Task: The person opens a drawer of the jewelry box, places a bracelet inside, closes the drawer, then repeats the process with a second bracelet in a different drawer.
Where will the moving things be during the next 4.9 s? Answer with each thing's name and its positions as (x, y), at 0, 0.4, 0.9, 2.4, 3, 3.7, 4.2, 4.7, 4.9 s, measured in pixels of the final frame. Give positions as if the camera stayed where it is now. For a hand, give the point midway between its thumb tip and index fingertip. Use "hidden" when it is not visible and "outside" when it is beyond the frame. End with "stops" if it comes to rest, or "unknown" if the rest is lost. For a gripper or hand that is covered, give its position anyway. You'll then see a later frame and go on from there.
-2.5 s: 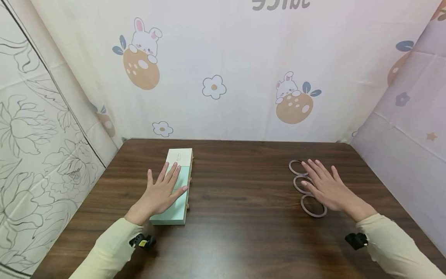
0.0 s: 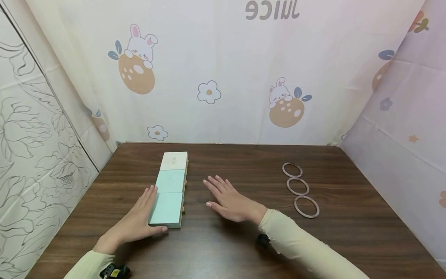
mint green jewelry box: (167, 209) (167, 209) (167, 209) (165, 210) (164, 212) (186, 203) (208, 197) (220, 194) (223, 193)
left hand: (168, 209) (166, 207) (164, 209) (164, 211) (163, 215) (184, 206) (204, 199) (219, 195) (223, 194)
right hand: (212, 193) (198, 200) (185, 211) (180, 217) (179, 220) (201, 210) (218, 204) (232, 200) (235, 198)

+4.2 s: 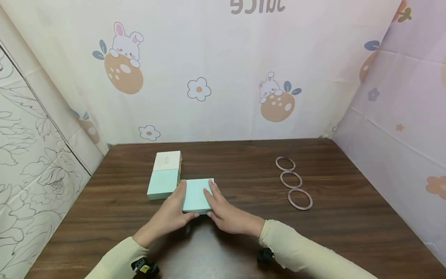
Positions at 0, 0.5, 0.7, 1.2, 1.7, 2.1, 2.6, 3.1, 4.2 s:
mint green jewelry box: (197, 195) (211, 191) (215, 190) (218, 191) stops
left hand: (197, 197) (212, 193) (216, 191) (219, 191) stops
right hand: (211, 202) (225, 197) (228, 195) unknown

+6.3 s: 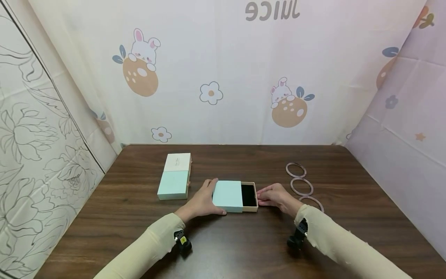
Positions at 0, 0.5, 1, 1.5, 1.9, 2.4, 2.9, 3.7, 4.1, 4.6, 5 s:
right hand: (264, 197) (267, 197) (270, 198) (271, 198) (271, 197) (275, 194) (293, 187) (322, 199) stops

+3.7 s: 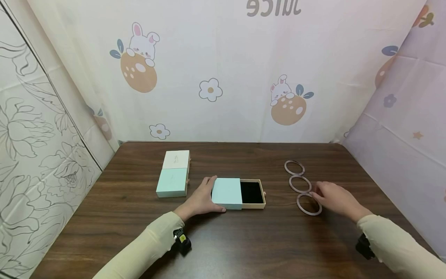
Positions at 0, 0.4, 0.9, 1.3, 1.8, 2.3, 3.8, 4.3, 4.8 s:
pale purple bangle bracelet: (309, 204) (309, 204) (309, 204) (308, 204) (308, 203) (300, 198) (267, 189) (259, 190) (254, 191)
right hand: (321, 197) (323, 200) (321, 200) (322, 200) (323, 199) (318, 194) (283, 185) (276, 186) (272, 186)

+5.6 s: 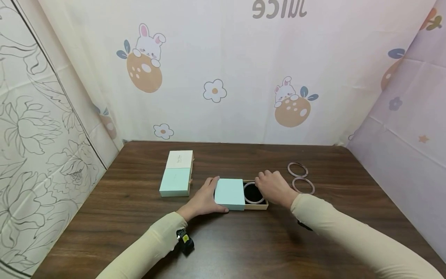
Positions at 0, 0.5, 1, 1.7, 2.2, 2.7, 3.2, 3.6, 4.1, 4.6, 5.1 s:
right hand: (270, 186) (266, 186) (268, 185) (277, 191) (273, 194) (272, 195) (272, 196) (268, 196) (263, 195) (257, 194) (252, 194)

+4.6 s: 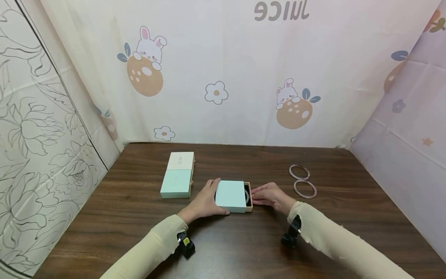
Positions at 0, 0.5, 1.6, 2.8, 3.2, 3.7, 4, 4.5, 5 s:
mint green jewelry box: (231, 195) (231, 196) (231, 195) (239, 171) (239, 163) stops
left hand: (232, 195) (232, 195) (232, 194) (238, 171) (239, 164) (241, 160) stops
right hand: (258, 196) (253, 196) (251, 194) (258, 169) (258, 162) stops

